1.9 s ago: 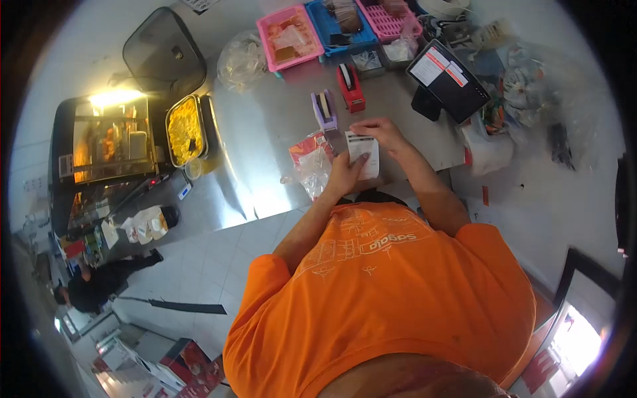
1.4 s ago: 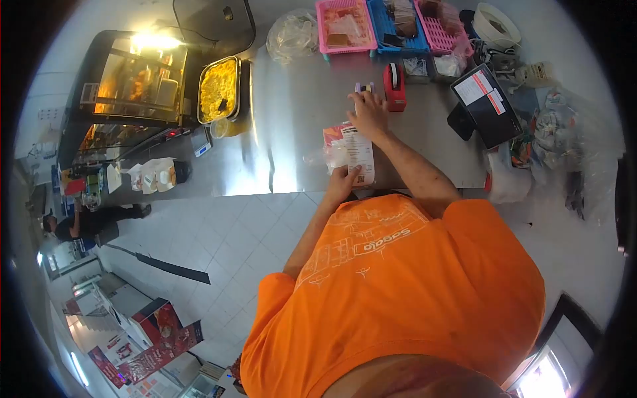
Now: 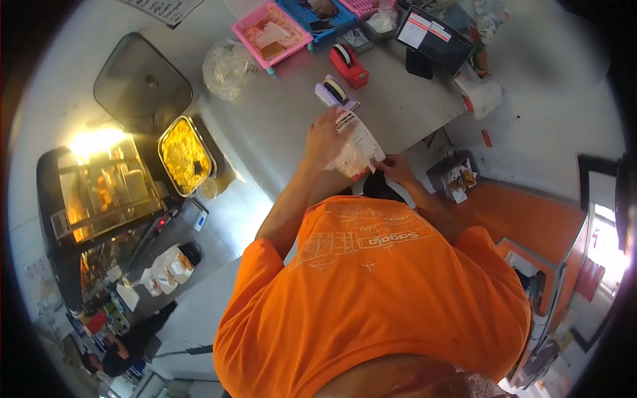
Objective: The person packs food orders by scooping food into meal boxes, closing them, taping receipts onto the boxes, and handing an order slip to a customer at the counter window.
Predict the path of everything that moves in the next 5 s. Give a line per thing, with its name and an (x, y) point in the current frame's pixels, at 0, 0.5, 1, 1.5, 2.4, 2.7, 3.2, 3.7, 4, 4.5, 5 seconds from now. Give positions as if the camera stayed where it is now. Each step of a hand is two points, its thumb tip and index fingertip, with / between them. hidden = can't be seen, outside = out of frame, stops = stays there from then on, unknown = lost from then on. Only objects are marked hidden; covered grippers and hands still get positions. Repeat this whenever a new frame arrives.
white printed receipt: (361, 139) (370, 151) (567, 278) hidden hidden hidden hidden hidden hidden hidden hidden
red food box in clear plastic bag: (353, 151) (380, 165) (574, 331) (582, 311) (572, 322) (573, 341) hidden hidden hidden hidden hidden
orange Mang Katsu meal box: (179, 263) (179, 263) (179, 263) (179, 263) (179, 263) (179, 263) (179, 263) (179, 263) (179, 268) (217, 256) (317, 170)
orange Mang Katsu meal box: (163, 277) (163, 277) (163, 277) (163, 277) (163, 277) (163, 277) (163, 277) (163, 277) (163, 284) (193, 277) (267, 188)
white order slip: hidden hidden hidden hidden hidden hidden hidden (164, 280) (164, 280) (193, 278) (257, 193)
left hand: (356, 128)/(347, 112) (362, 145)/(356, 144) (574, 303)/(577, 297) (588, 298)/(589, 292) (404, 226)/(400, 217) (393, 216)/(392, 205) (249, 240)/(244, 234) (194, 282)/(192, 282) (171, 285)/(169, 285) (198, 276)/(195, 271) (288, 195)/(285, 194)
right hand: (375, 165)/(378, 164) (385, 186)/(402, 156) (521, 270)/(546, 282) (576, 292)/(579, 307) (582, 296)/(581, 308) (544, 255)/(552, 241) (314, 212)/(313, 191) (215, 253)/(218, 247) (186, 264)/(192, 255) (231, 251)/(236, 248) (337, 170)/(342, 158)

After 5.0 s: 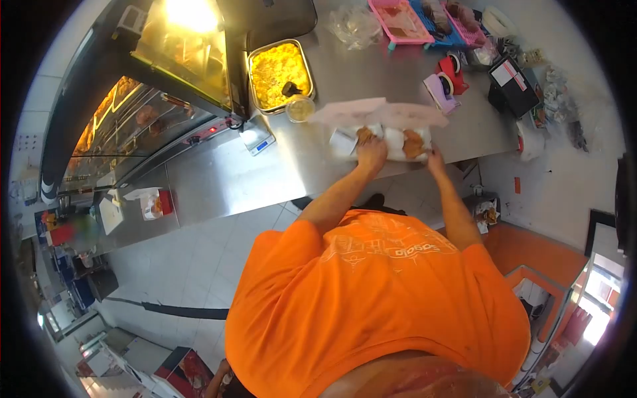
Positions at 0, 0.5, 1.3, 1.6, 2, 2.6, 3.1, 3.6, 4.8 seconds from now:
orange Mang Katsu meal box: (408, 142) (421, 121) stops
orange Mang Katsu meal box: (355, 139) (377, 109) stops
white order slip: (343, 139) (371, 113) (363, 121) (365, 148) (283, 104) (109, 221) (254, 226) (251, 212) (288, 176)
brown sauce packet: hidden hidden hidden hidden hidden (441, 69) (427, 82) (431, 117) (427, 124)
left hand: (383, 150)/(378, 148) (367, 112)/(359, 93) (373, 115)/(368, 114) (378, 144)/(375, 138) (304, 100)/(277, 102) (111, 259)/(97, 263) (259, 227)/(236, 237) (256, 216)/(234, 225) (284, 179)/(270, 176)
right hand: (425, 149)/(428, 143) (435, 135)/(443, 128) (429, 34)/(429, 31) (441, 21)/(448, 23) (487, 30)/(484, 28) (449, 59)/(449, 58) (433, 75)/(428, 70) (436, 103)/(436, 99) (370, 82)/(366, 80)

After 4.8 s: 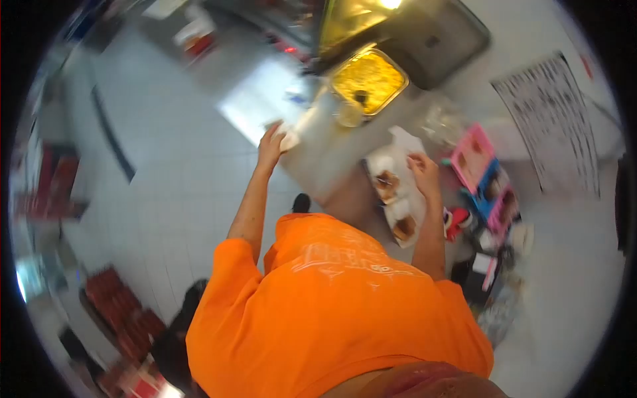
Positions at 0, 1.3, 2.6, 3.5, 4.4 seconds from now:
white order slip: (287, 137) (310, 141) stops
small clear packet of green garnish: hidden hidden (411, 191) (393, 216) (393, 216)
left hand: (284, 134)/(279, 121) (323, 147)/(308, 133) stops
right hand: (411, 158)/(411, 155) (443, 114)/(442, 112) (425, 186)/(427, 185) (380, 113)/(376, 100) (384, 156)/(384, 155)

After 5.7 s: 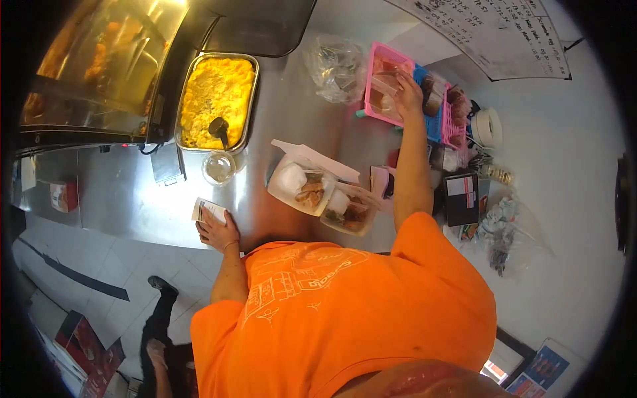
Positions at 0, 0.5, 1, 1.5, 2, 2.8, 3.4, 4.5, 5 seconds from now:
black serving spoon: (220, 130) (220, 130) (220, 130) (220, 130) (217, 131) (203, 116) (222, 100) (215, 128) (186, 105)
brown sauce packet: hidden (350, 160) (333, 166) (310, 192) stops
right hand: (399, 78)/(396, 72) (356, 176)/(338, 150) (326, 190)/(308, 171) (294, 167)/(292, 158) (218, 145)/(213, 143) (194, 126)/(198, 124) (230, 100)/(227, 101) (222, 150)/(215, 142) (192, 122)/(188, 122)

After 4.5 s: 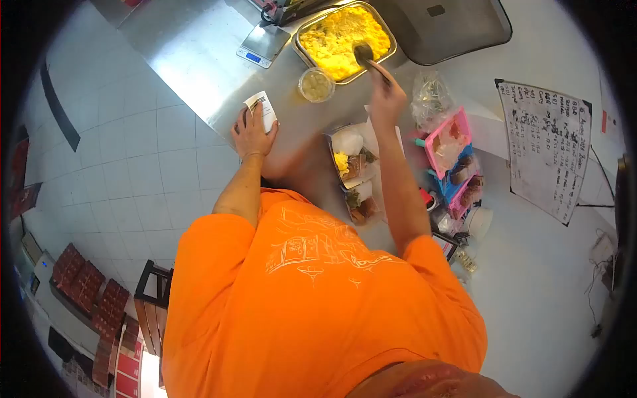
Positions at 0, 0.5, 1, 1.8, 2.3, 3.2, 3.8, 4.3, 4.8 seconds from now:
white order slip: (262, 109) (260, 107) (258, 106) (255, 107) (260, 108) (273, 124) (243, 181) (281, 202) (358, 229)
black serving spoon: (367, 58) (341, 23) (339, 45) (312, 38) (363, 54) (368, 215) (333, 57) (340, 42) (340, 42)
left hand: (275, 124)/(259, 103) (275, 123)/(258, 103) (274, 123)/(259, 102) (273, 123)/(257, 103) (274, 124)/(258, 103) (274, 126)/(260, 107) (237, 175)/(234, 157) (256, 190)/(259, 173) (356, 199)/(354, 190)
right hand: (374, 76)/(372, 67) (343, 36)/(336, 32) (337, 46)/(336, 45) (325, 32)/(322, 33) (382, 66)/(376, 63) (366, 234)/(371, 228) (366, 86)/(363, 81) (439, 209)/(435, 207) (426, 240)/(424, 238)

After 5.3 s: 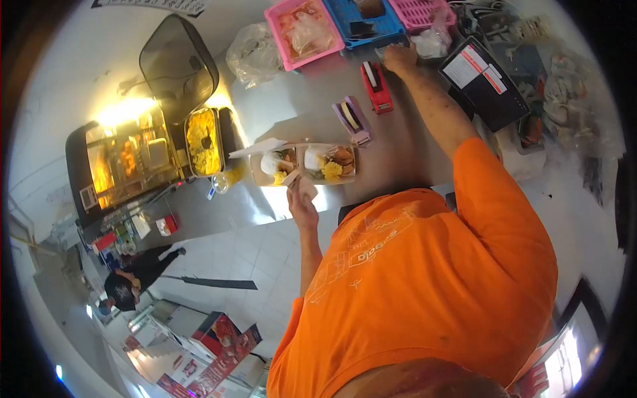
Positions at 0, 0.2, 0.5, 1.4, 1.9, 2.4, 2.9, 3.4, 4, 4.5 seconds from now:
orange Mang Katsu meal box: (329, 162) (329, 162) (329, 162) (329, 162) (329, 162) (352, 168) (355, 168) (360, 170) (358, 169) (354, 172)
white order slip: (300, 185) (344, 177) (393, 157) (387, 163) (392, 149) stops
pen: hidden hidden (429, 108) (408, 182) (423, 159) (437, 137) stops
left hand: (307, 193)/(301, 177) (350, 192)/(346, 171) (396, 169)/(395, 146) (392, 178)/(387, 154) (335, 193)/(328, 185) (321, 196)/(315, 186) (330, 182)/(325, 168) (331, 187)/(327, 174) (343, 198)/(355, 178) (349, 203)/(348, 187)
right hand: (390, 57)/(391, 54) (391, 56)/(394, 53) (418, 101)/(419, 100) (403, 177)/(403, 173) (389, 143)/(377, 129) (375, 189)/(360, 172) (371, 172)/(375, 164) (378, 167)/(381, 160) (379, 188)/(371, 176) (368, 132)/(368, 135)

